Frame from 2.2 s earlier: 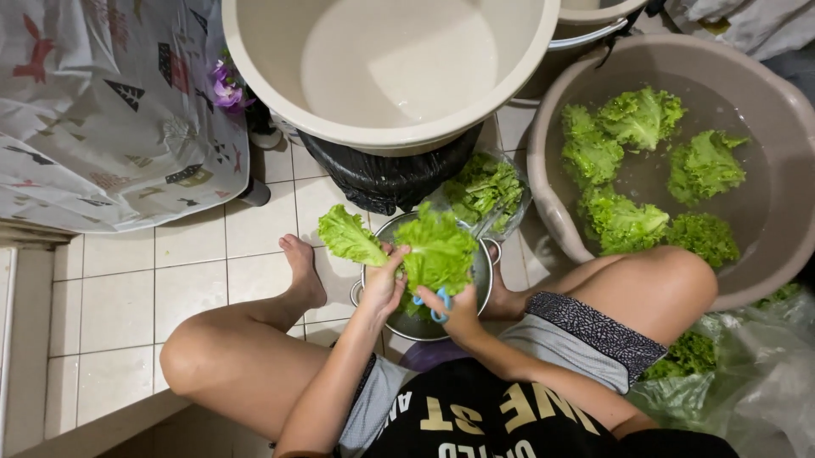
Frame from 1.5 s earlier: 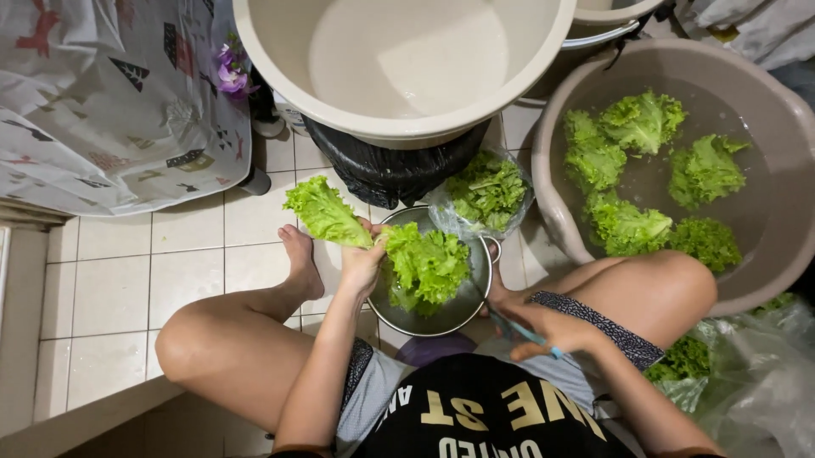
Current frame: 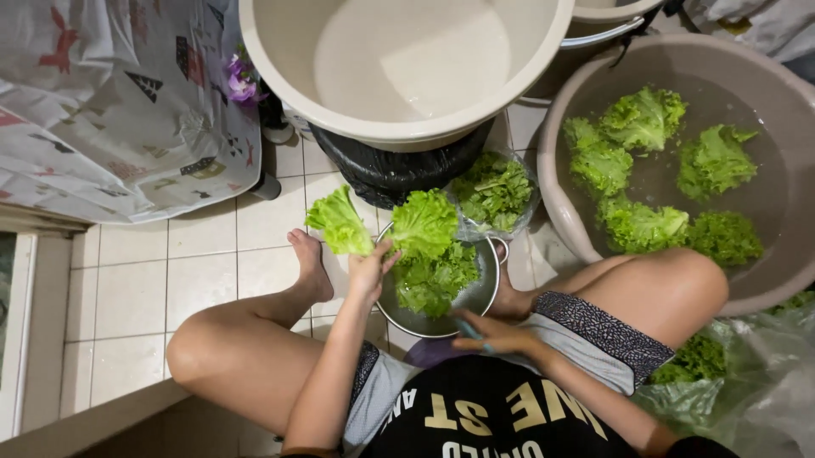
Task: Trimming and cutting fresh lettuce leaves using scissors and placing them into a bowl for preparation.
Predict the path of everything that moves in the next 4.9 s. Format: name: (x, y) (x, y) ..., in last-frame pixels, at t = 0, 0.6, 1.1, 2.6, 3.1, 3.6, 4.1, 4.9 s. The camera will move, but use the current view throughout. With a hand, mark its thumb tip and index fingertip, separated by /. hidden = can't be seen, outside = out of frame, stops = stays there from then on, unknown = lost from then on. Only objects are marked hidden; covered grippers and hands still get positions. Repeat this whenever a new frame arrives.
blue-handled scissors: (469, 331) (453, 304) (456, 315) (456, 299) (461, 296) (451, 305) (440, 307) (445, 307)
small bunch of lettuce leaves: (382, 226) (387, 233) (389, 231) (415, 228) (410, 227) (400, 229) (419, 232) (419, 225)
left hand: (391, 241)/(379, 235) (403, 263)/(385, 253) (406, 265)/(388, 254) (418, 257)/(424, 256) (408, 252)/(402, 241) (418, 266)/(401, 258) (418, 262)/(411, 242) (415, 254)/(407, 233)
right hand: (449, 344)/(445, 316) (438, 329)/(444, 308) (443, 342)/(448, 323) (441, 311)/(444, 305) (451, 315)/(455, 296) (437, 332)/(441, 312) (435, 315)/(433, 315) (435, 327)/(438, 320)

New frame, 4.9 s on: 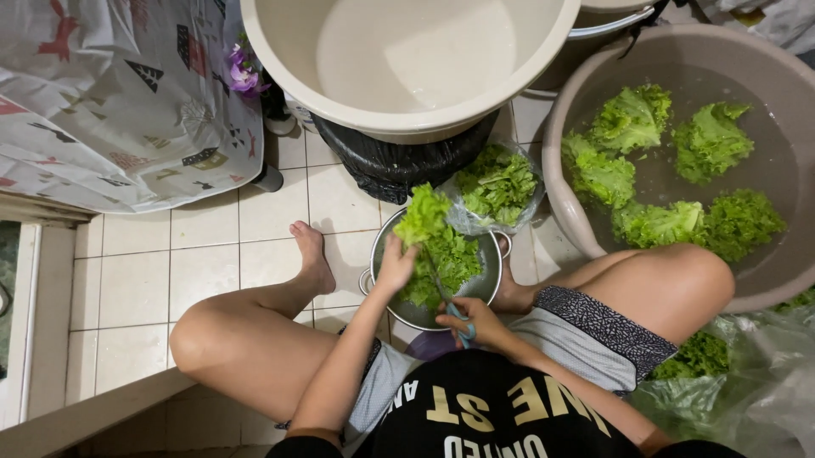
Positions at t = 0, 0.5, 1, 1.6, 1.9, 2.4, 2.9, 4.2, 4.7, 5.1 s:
blue-handled scissors: (446, 300) (494, 295) (485, 302) (455, 298) (461, 306) (441, 300) (468, 297) (479, 280) (450, 298) (448, 303)
small bunch of lettuce leaves: (422, 218) (420, 237) (411, 249) (409, 223) (421, 242) (440, 243) (414, 240) (436, 241) (430, 227) (436, 249)
left hand: (417, 246)/(409, 225) (406, 246)/(389, 226) (393, 268)/(395, 251) (393, 244)/(387, 223) (416, 267)/(413, 245) (424, 262)/(418, 253) (395, 248)/(381, 238) (415, 239)/(404, 220) (410, 237)/(401, 222) (418, 257)/(400, 236)
right hand: (435, 320)/(439, 313) (481, 324)/(485, 283) (490, 336)/(479, 297) (441, 323)/(447, 297) (449, 331)/(453, 310) (435, 304)/(437, 315) (454, 296)/(461, 298) (459, 284)/(464, 285) (430, 315)/(438, 296) (437, 321)/(440, 305)

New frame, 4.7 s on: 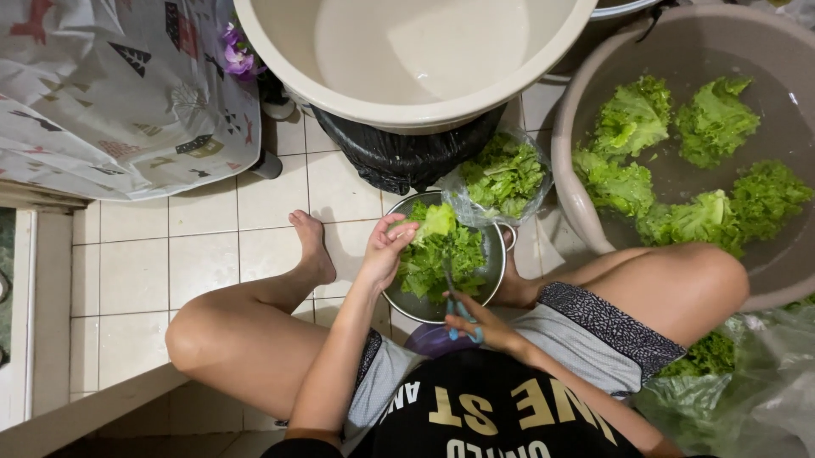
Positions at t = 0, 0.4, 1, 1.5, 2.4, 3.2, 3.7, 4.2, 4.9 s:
blue-handled scissors: (453, 298) (451, 302) (549, 258) (543, 257) (537, 200) (669, 184) (671, 179) (674, 174) (691, 173)
small bunch of lettuce leaves: (433, 223) (439, 244) hidden hidden hidden hidden hidden hidden hidden
left hand: (413, 233)/(403, 217) (420, 252)/(402, 230) (444, 229)/(437, 218) (489, 187)/(495, 172) (448, 197)/(449, 195) (479, 134)/(476, 137) (471, 140)/(466, 144) (509, 96)/(511, 95) (485, 135)/(483, 135)
right hand: (432, 316)/(441, 295) (439, 320)/(443, 303) (529, 262)/(536, 250) (527, 268)/(534, 250) (524, 204)/(527, 195) (644, 210)/(654, 181) unknown

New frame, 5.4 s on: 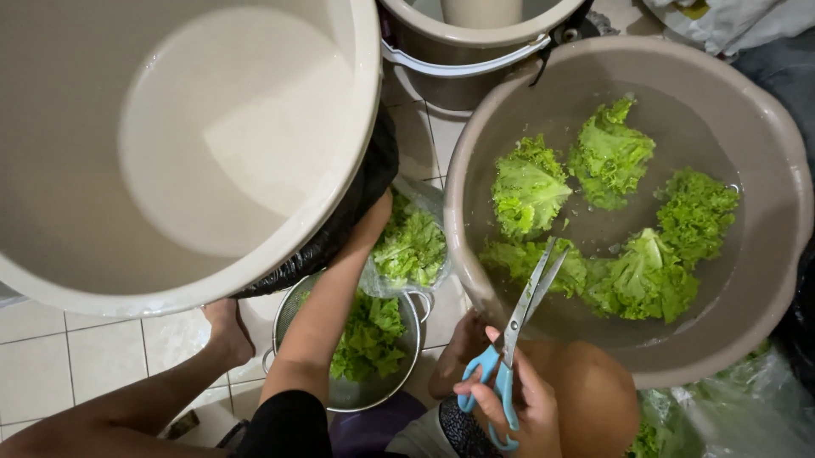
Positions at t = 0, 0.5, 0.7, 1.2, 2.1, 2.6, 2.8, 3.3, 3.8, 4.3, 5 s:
blue-handled scissors: (512, 333) (643, 370) (793, 399) (573, 274) (594, 256) (589, 262) (598, 251) (616, 252) (607, 252) (625, 268) (453, 414)
green lettuce head: (530, 187) (530, 187) (530, 187) (514, 183) (665, 111) (526, 217) (532, 226) (814, 119) (534, 211) (510, 245) (371, 313)
left hand: (391, 182)/(384, 167) (401, 208)/(403, 201) (496, 212)/(498, 195) (538, 205)/(552, 191) (636, 133)/(657, 106) (520, 216)/(530, 208) (514, 220)/(524, 212) (711, 137)/(749, 110) (500, 229)/(497, 215) (468, 262)/(455, 248) (356, 370)/(366, 362)
right hand: (475, 386)/(492, 331) (629, 369)/(623, 320) (750, 367)/(789, 324) (558, 261)/(571, 263) (584, 248)/(604, 243) (581, 252)/(602, 252) (582, 246)/(601, 247) (598, 250)/(619, 243) (589, 252)/(612, 245) (589, 279)/(626, 274) (412, 442)/(446, 395)

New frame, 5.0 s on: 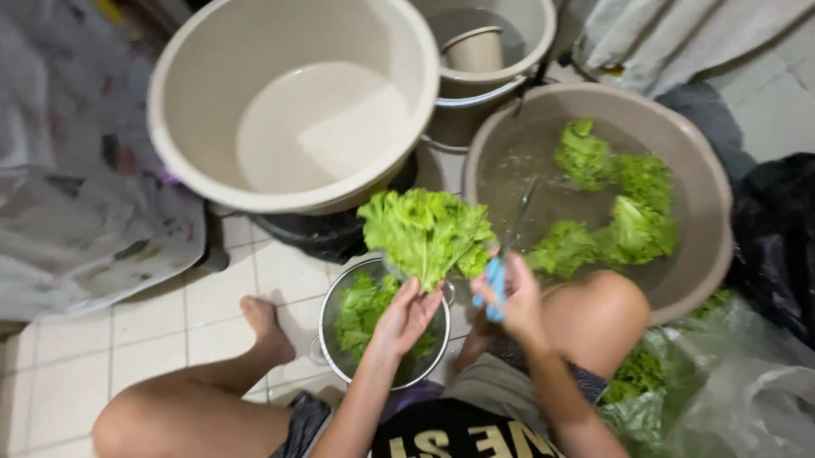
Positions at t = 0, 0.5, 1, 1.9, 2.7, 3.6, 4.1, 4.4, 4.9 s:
blue-handled scissors: (500, 261) (381, 292) (375, 292) (444, 320) (418, 330) (451, 296) (455, 272) (457, 265) (446, 284)
green lettuce head: (427, 234) (339, 288) (323, 305) (337, 268) (326, 282) (362, 263) (367, 254) (367, 251) (354, 253)
left hand: (417, 281)/(422, 278) (376, 329)/(364, 320) (371, 342)/(375, 328) (355, 268)/(356, 263) (349, 290)/(351, 282) (384, 259)/(375, 270) (389, 250)/(374, 271) (377, 246)/(377, 258) (374, 238)/(362, 271)
right hand: (474, 285)/(494, 252) (363, 310)/(382, 271) (363, 319)/(372, 271) (434, 338)/(434, 299) (415, 368)/(400, 310) (439, 319)/(441, 285) (440, 286)/(446, 260) (440, 276)/(447, 259) (436, 288)/(439, 278)

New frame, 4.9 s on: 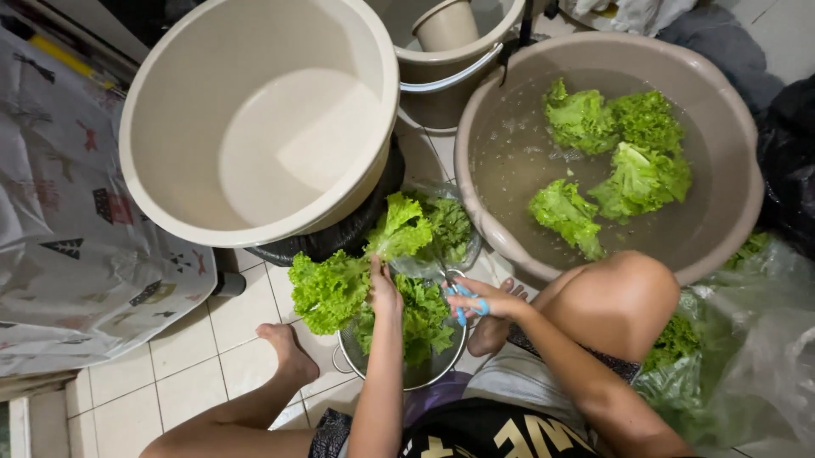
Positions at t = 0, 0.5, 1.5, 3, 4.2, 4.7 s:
blue-handled scissors: (455, 289) (461, 274) (426, 288) (428, 348) (393, 370) (400, 373)
green lettuce head: (359, 268) (361, 266) (301, 332) (300, 334) (320, 322) (323, 320)
left hand: (375, 251)/(371, 283) (367, 251)/(377, 256) (315, 330)/(316, 325) (316, 342)/(309, 333) (359, 331)/(352, 334) (365, 339)/(359, 341)
right hand: (443, 296)/(447, 282) (445, 287)/(449, 274) (407, 320)/(415, 273) (435, 383)/(418, 345) (387, 383)/(390, 373) (391, 394)/(396, 376)

